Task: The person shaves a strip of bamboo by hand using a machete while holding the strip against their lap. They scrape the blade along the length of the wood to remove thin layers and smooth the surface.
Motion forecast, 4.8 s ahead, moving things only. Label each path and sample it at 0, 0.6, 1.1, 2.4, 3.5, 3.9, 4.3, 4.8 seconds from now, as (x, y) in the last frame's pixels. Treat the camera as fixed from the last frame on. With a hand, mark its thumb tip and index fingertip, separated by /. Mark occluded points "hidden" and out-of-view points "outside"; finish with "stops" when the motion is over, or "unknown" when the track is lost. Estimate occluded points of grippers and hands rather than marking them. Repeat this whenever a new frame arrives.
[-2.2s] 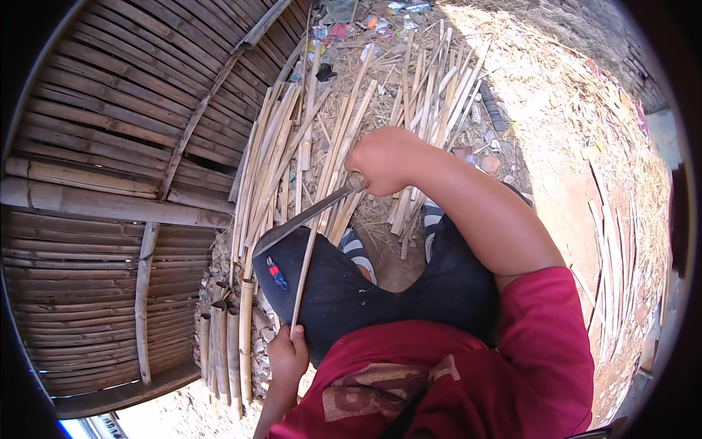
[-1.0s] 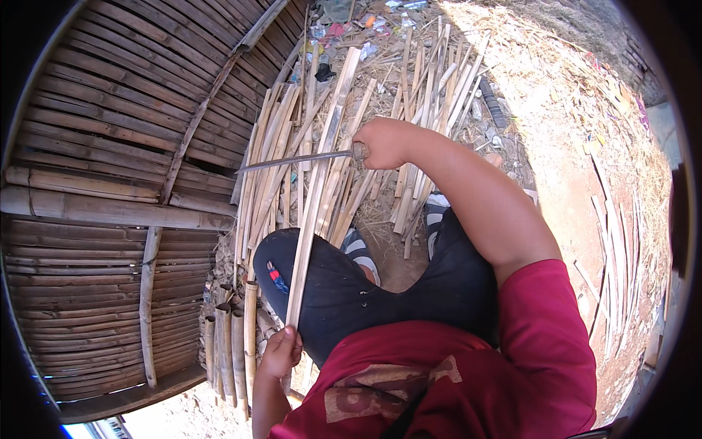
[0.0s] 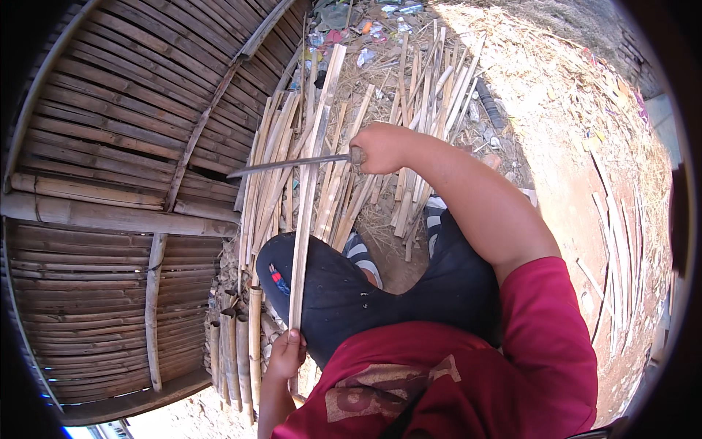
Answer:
machete: (302, 162) (303, 214) (307, 225) (298, 210) (313, 217) (306, 166) (322, 112) (323, 115)
long pale bamboo strip: (308, 192) (302, 202) (308, 202) (317, 203) (325, 195) stops
left hand: (292, 329)/(304, 345) (297, 331)/(304, 345) (313, 340)/(302, 347) stops
right hand: (368, 169)/(365, 157) (363, 189)/(357, 179) (367, 198)/(355, 188) (364, 184)/(357, 178) (373, 175)/(368, 165) (377, 161)/(376, 146) (383, 142)/(383, 125) (385, 140)/(383, 123)

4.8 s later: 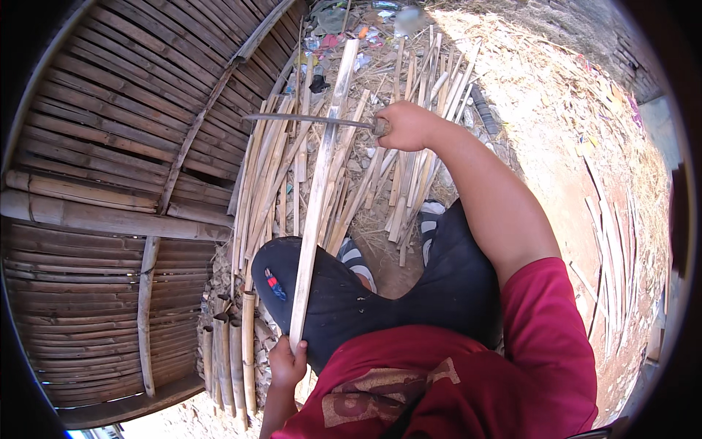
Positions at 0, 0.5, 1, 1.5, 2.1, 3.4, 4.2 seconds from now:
machete: (320, 120) (324, 107) (317, 128) (322, 122) (326, 93) (297, 192) (308, 143)
right hand: (382, 146)/(379, 128) (380, 141)/(379, 122) (377, 154)/(377, 131) (377, 150)/(378, 134) (369, 137)/(379, 127) (366, 178)/(363, 160) (367, 169)/(362, 156)

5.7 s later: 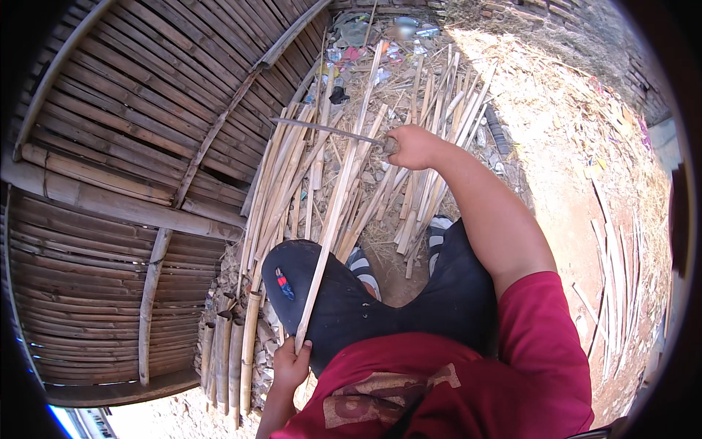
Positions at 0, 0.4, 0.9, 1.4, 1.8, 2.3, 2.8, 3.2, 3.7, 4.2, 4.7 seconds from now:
machete: (338, 132) (360, 99) (359, 98) (355, 111) (334, 134) (338, 128) (332, 138) (321, 227) (323, 195) (329, 165) (407, 67)
long pale bamboo strip: (338, 203) (333, 198) (335, 198) (337, 200) (325, 196) (322, 192) (322, 195) (314, 192) (320, 187) (319, 195) (357, 187)
right hand: (388, 163)/(390, 152) (397, 150)/(399, 138) (398, 144)/(400, 134) (399, 150)/(401, 139) (390, 163)/(387, 154) (394, 156)/(391, 142) (388, 162)/(384, 149) (384, 193)/(377, 184) (388, 182)/(385, 171) (391, 169)/(389, 156) (388, 105)/(391, 110)

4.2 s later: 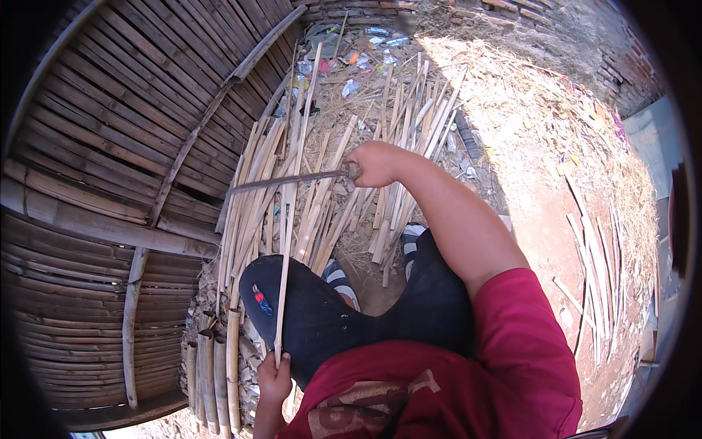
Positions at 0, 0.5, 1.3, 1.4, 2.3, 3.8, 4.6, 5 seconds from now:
machete: (298, 178) (373, 77) (330, 79) (315, 133) (342, 110) (494, 75) (410, 158) (413, 169)
long pale bamboo strip: (291, 209) (326, 199) (324, 213) (313, 214) (313, 224) (413, 156) (412, 164) (412, 164)
left hand: (286, 353)/(284, 362) (287, 353)/(282, 363) (292, 367)/(291, 378) (293, 367)/(291, 377) (290, 367)/(287, 373) (344, 216)/(325, 193) (234, 279)/(235, 279) unknown
right hand: (361, 179)/(357, 166) (355, 115)/(358, 120) (362, 130)/(375, 113) (368, 157)/(373, 134) (381, 150)/(387, 140) (467, 85)/(472, 93) (425, 172)/(428, 168) (425, 176)/(436, 164)

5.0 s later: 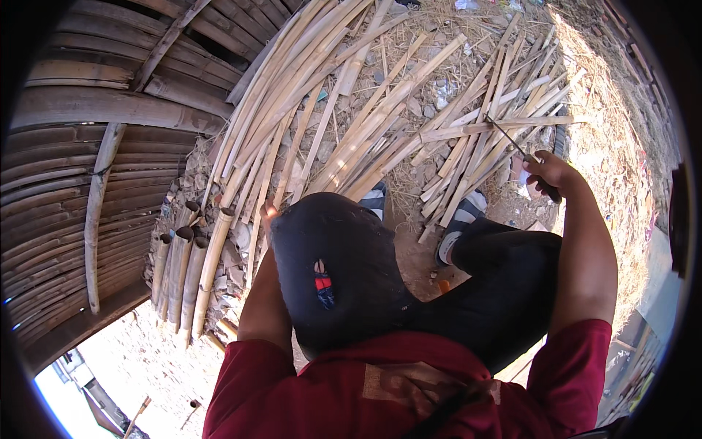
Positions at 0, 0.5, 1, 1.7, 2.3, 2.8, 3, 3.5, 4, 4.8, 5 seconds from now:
machete: (513, 143) (527, 166) (511, 137) (509, 151) (513, 146) (535, 112) (540, 101) (507, 57) (525, 19) (438, 72) (458, 35)
wide tan bamboo strip: (380, 112) (380, 112) (380, 112) (380, 112) (345, 97) (273, 73) (290, 23) outside outside (357, 13) (346, 5)
right hand: (525, 164)/(534, 153) (537, 184)/(542, 165) (522, 162)/(529, 138) (521, 171)/(529, 150) (524, 169)/(531, 147) (547, 148)/(554, 121) (551, 147)/(559, 111) (536, 139)/(538, 122) (527, 103)/(524, 92) (451, 154)/(462, 142) (452, 150)/(465, 135)

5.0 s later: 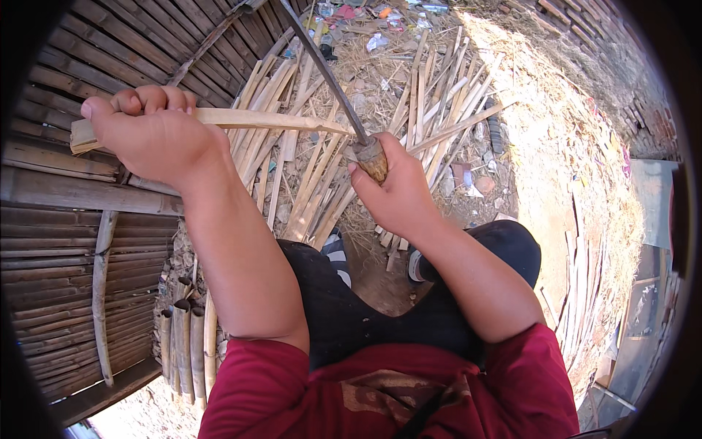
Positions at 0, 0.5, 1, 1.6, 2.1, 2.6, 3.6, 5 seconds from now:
machete: (335, 88) (347, 87) (350, 75) (334, 96) (418, 75) (400, 82) (298, 115) (322, 75)
wide tan bamboo strip: (225, 117) (230, 120) (235, 121) (246, 118) (210, 135) (198, 138) (199, 124) (199, 124)
left hand: (94, 105)/(137, 106) (97, 112)/(135, 114) (99, 113)/(139, 116) (109, 107)/(148, 108) (48, 159)/(88, 142) (36, 176)/(76, 154) (87, 121)/(120, 124) (98, 122)/(130, 127)
right hand: (354, 179)/(367, 163) (364, 178)/(375, 159) (366, 178)/(375, 160) (367, 185)/(378, 165) (408, 142)/(410, 138) (398, 148)/(401, 140) (323, 178)/(334, 167) (329, 170)/(339, 154)

